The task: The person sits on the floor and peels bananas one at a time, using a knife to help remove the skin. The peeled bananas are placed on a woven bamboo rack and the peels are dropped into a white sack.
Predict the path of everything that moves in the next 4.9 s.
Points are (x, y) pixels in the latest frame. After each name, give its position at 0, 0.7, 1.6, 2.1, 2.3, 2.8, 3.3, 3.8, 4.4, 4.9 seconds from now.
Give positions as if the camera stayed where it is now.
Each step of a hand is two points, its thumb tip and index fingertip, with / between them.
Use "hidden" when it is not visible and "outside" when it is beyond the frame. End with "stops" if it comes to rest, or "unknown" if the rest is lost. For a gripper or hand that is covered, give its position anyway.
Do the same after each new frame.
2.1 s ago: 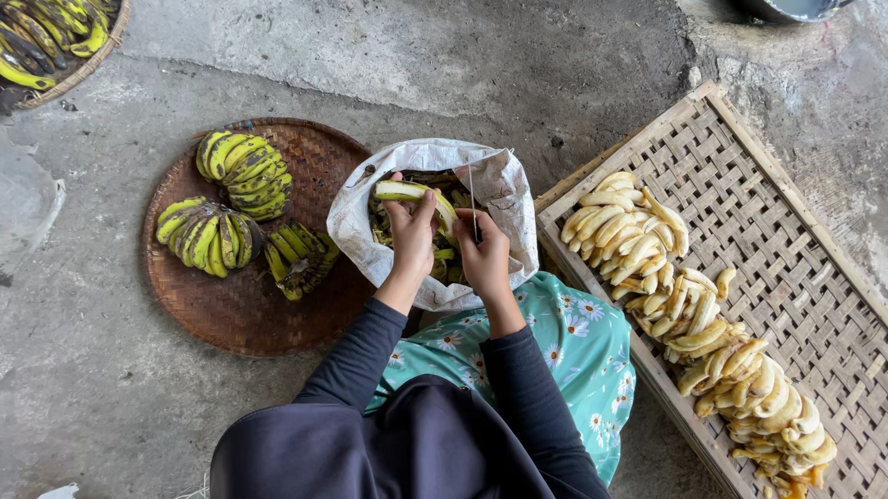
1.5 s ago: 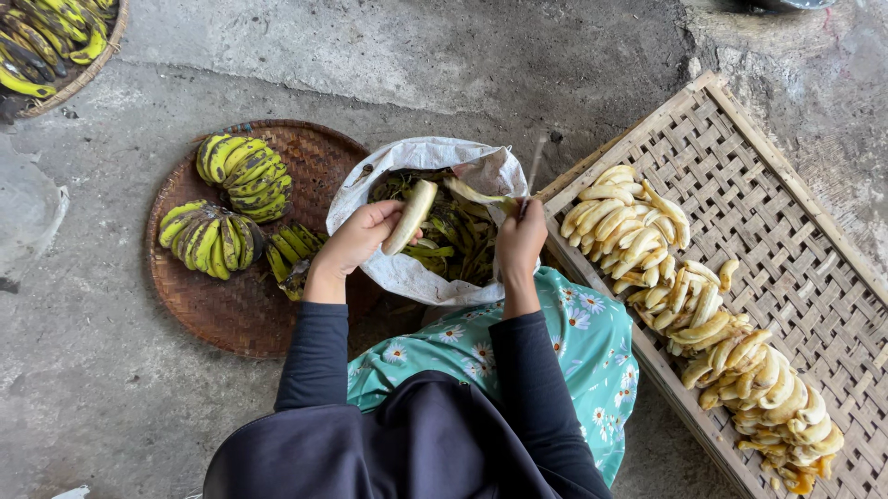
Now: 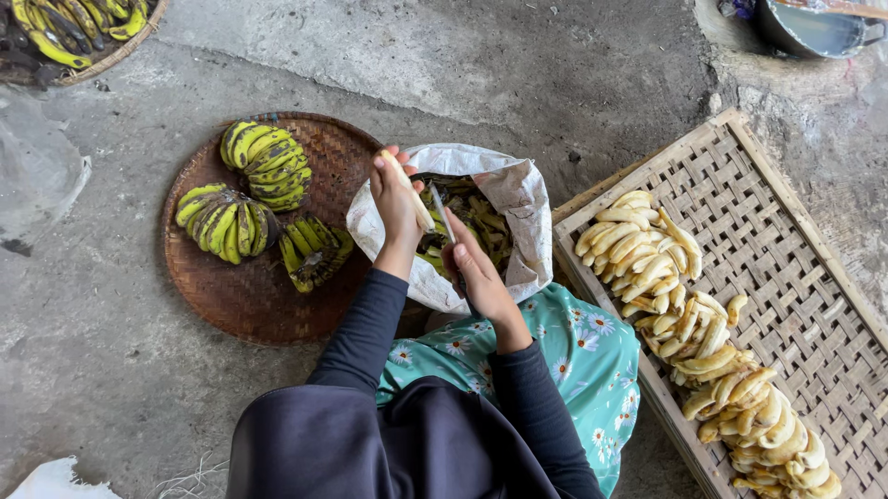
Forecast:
kitchen knife with dark handle: (448, 230) (441, 238) (455, 224) (463, 216) (484, 217) (441, 222) (424, 205) (489, 216) (482, 229) (472, 227)
small banana: (407, 190) (413, 185) (452, 223) (431, 225) (424, 207) (682, 255) (698, 246) hidden hidden hidden
small banana: hidden hidden hidden hidden hidden hidden hidden hidden (332, 249) (302, 208)
left hand: (378, 160)/(396, 150) (377, 149)/(398, 141) (432, 182)/(450, 178) (454, 208)/(456, 192) (443, 182)/(453, 171) (684, 248)/(689, 243) (707, 249)/(728, 224) (261, 235)/(239, 240) (366, 234)/(354, 210) (303, 194)/(309, 196)
right hand: (458, 247)/(447, 214) (449, 248)/(439, 214) (458, 237)/(456, 202) (459, 238)/(479, 197) (474, 238)/(509, 202) (437, 242)/(460, 207) (442, 246)/(451, 219) (483, 227)/(504, 201) (477, 237)/(498, 210) (468, 235)/(488, 203)

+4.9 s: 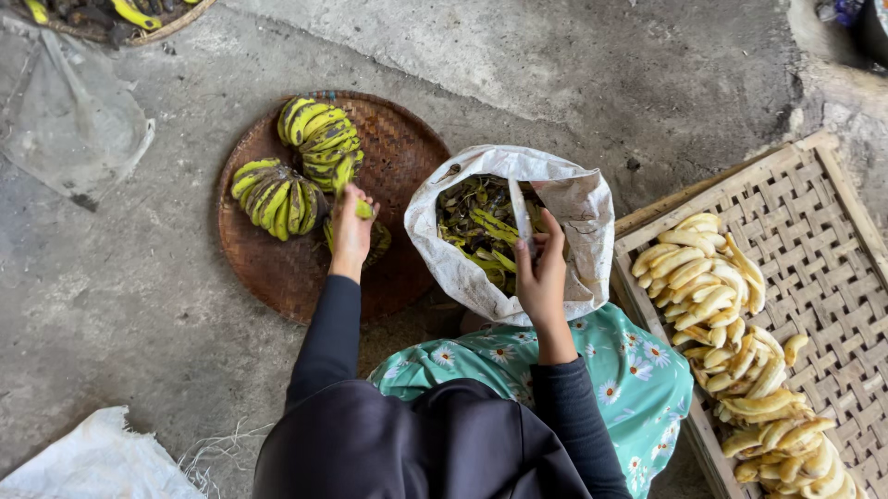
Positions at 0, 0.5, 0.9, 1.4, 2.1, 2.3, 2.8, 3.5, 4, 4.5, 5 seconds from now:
kitchen knife with dark handle: (524, 233) (498, 208) (501, 216) (491, 216) (496, 179) (503, 174) (519, 227) (493, 226) (506, 210) (520, 227) (528, 225)
small banana: (352, 193) (461, 231) (463, 235) (472, 230) (487, 210) (486, 212) (431, 165) (472, 196) (475, 190) (488, 231) (500, 217)
left hand: (356, 178)/(361, 181) (461, 207)/(483, 217) (462, 212)/(489, 233) (490, 247)/(475, 199) (487, 201)/(481, 188) (489, 203)/(486, 186) (435, 171)/(436, 150) (477, 180)/(483, 181) (483, 200)/(488, 196) (485, 241)/(500, 220) (497, 232)/(498, 220)
right hand: (519, 240)/(545, 209) (494, 224)/(527, 172) (503, 233)/(522, 189) (492, 232)/(517, 193) (493, 193)/(520, 188) (501, 184)/(520, 200) (528, 205)/(506, 227) (487, 239)/(511, 196) (510, 230)/(518, 199) (525, 223)/(530, 206) (514, 221)/(509, 223)

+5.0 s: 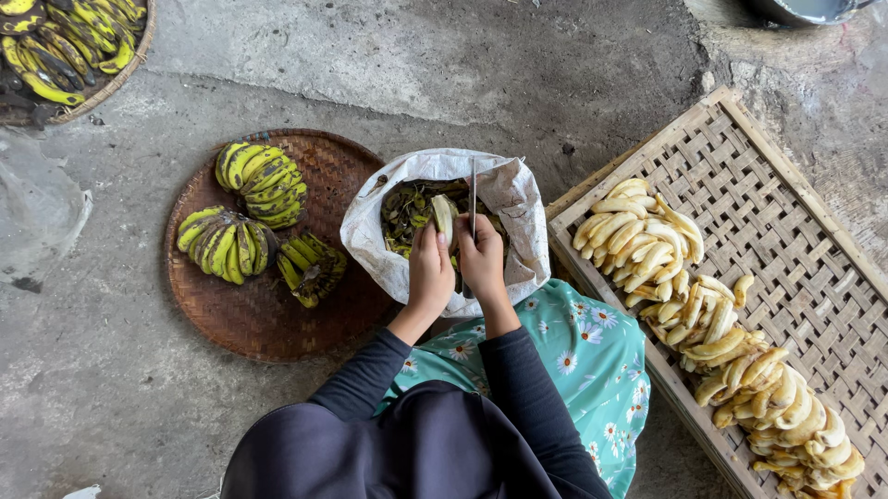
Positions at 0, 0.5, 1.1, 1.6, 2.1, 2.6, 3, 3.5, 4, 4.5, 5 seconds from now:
kitchen knife with dark handle: (473, 222) (462, 228) (474, 233) (464, 236) (428, 238) hidden hidden hidden (474, 233) (409, 233) (470, 254)
small banana: (444, 219) (434, 243) (437, 262) (390, 212) (388, 186) (413, 201) (430, 220) (425, 224) (506, 169) (680, 245) hidden
left hand: (443, 234)/(443, 223) (431, 237)/(455, 244) (444, 259)/(451, 239) (361, 183)/(379, 177) (357, 158)/(380, 151) (377, 168)/(400, 165) (401, 183)/(421, 184) (413, 194)/(437, 191) (511, 182)/(522, 160) (686, 236)/(699, 227) (389, 150)/(391, 126)
right hand: (459, 221)/(455, 224) (451, 236)/(449, 235) (459, 231)/(455, 234) (467, 225)/(458, 203) (437, 250)/(425, 218) (437, 243)/(431, 209) (434, 245)/(433, 207) (436, 240)/(440, 202) (436, 248)/(450, 213) (412, 258)/(427, 221) (484, 216)/(473, 215)

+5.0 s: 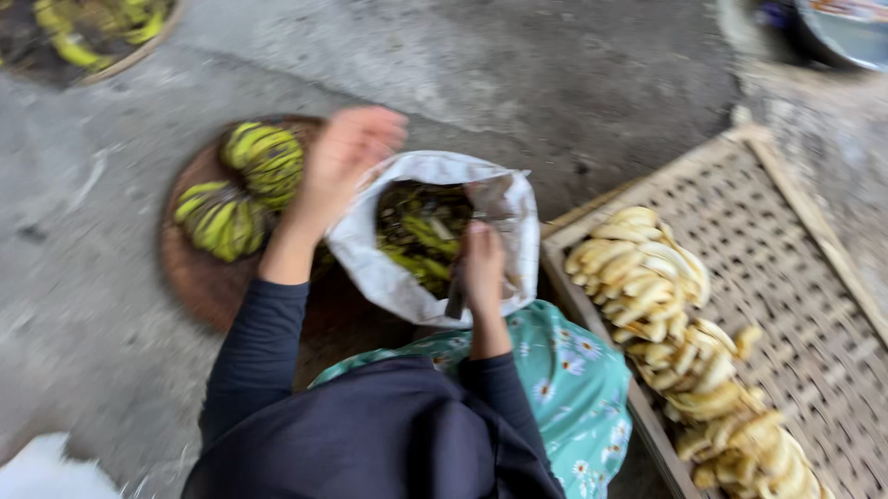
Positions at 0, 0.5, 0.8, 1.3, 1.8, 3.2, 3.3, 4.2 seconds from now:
kitchen knife with dark handle: (462, 263) (486, 248) (484, 251) (483, 244) (428, 236) (418, 237) (401, 250) (467, 240)
small banana: hidden (297, 285) (291, 279) (236, 266) (360, 184) (410, 207) (410, 207) (387, 223)
left hand: (378, 147)/(385, 122) (286, 281)/(308, 297) (285, 275)/(293, 292) (245, 249)/(216, 260) (387, 220)/(402, 204) (386, 187)/(425, 203) (398, 184)/(430, 205) (367, 204)/(394, 208)
right hand: (481, 227)/(472, 224) (505, 230)/(470, 226) (503, 232)/(470, 230) (493, 233)/(471, 230) (432, 254)/(453, 208) (424, 254)/(442, 211) (407, 266)/(417, 219) (476, 224)/(468, 212)

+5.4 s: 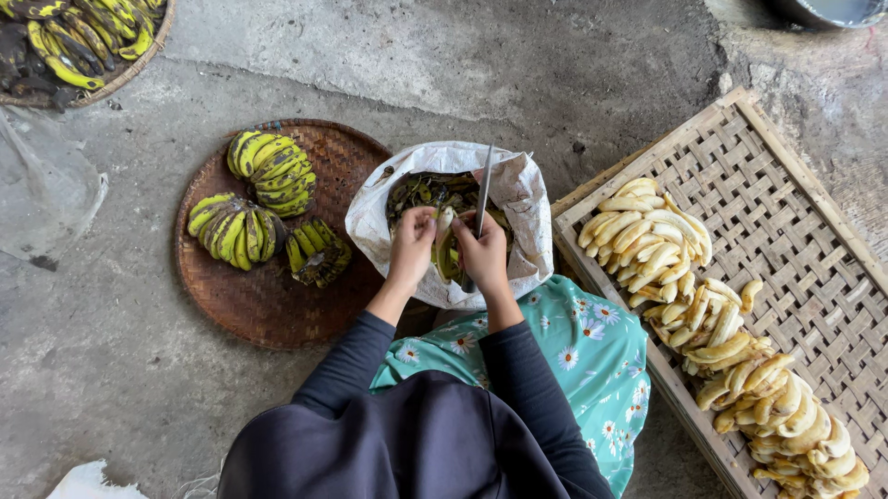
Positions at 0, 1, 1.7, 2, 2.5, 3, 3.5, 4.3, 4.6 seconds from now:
kitchen knife with dark handle: (481, 208) (475, 211) (538, 209) (550, 223) (496, 216) (494, 220) (493, 222) (430, 237) (429, 236)
small banana: (444, 227) (418, 198) (434, 203) (402, 194) (432, 201) (445, 220) (420, 207) (395, 179) (396, 181)
banana peel: hidden hidden (485, 203) (488, 208) (433, 224) stops
left hand: (433, 222)/(439, 218) (422, 194)/(399, 182) (419, 211)/(427, 196) (371, 181)/(364, 160) (400, 189)/(401, 167) (429, 193)/(451, 195) (403, 182)/(418, 179) (355, 154)/(376, 133) (356, 155)/(381, 144)
right hand: (455, 221)/(456, 225) (453, 222)/(456, 213) (522, 208)/(516, 212) (539, 213)/(535, 217) (475, 214)/(477, 196) (472, 217)/(469, 216) (494, 211)/(500, 191) (435, 247)/(428, 211) (434, 248)/(428, 214)

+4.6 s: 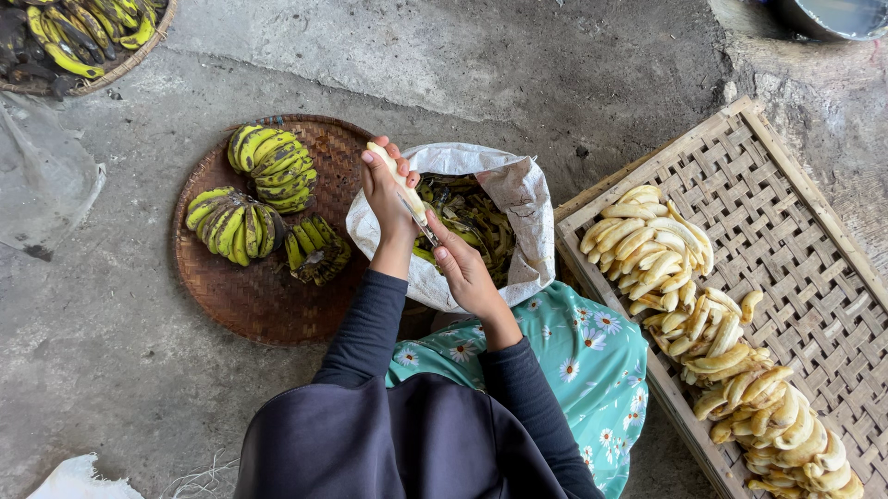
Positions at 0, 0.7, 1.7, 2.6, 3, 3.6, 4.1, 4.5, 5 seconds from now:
kitchen knife with dark handle: (430, 237) hidden (470, 230) (442, 215) (488, 228) (496, 237) (488, 225) (500, 211) (485, 215)
small banana: (398, 180) (435, 214) (486, 176) (707, 243) hidden hidden hidden hidden hidden
small banana: hidden hidden hidden hidden hidden (318, 277) (317, 215) (441, 192) (462, 198)
left hand: (360, 153)/(384, 142) (408, 174)/(432, 177) (498, 148)/(511, 107) (717, 269)/(752, 220) (276, 188)/(264, 183) (337, 288)/(319, 280) (333, 183)/(304, 187) (463, 194)/(442, 173) (464, 209)/(472, 185)
right hand: (435, 250)/(430, 215) (445, 239)/(442, 205) (463, 231)/(484, 206) (445, 248)/(457, 222) (484, 232)/(495, 214) (492, 233)/(502, 217) (483, 229)/(492, 213) (496, 225)/(512, 195) (485, 229)/(496, 195)

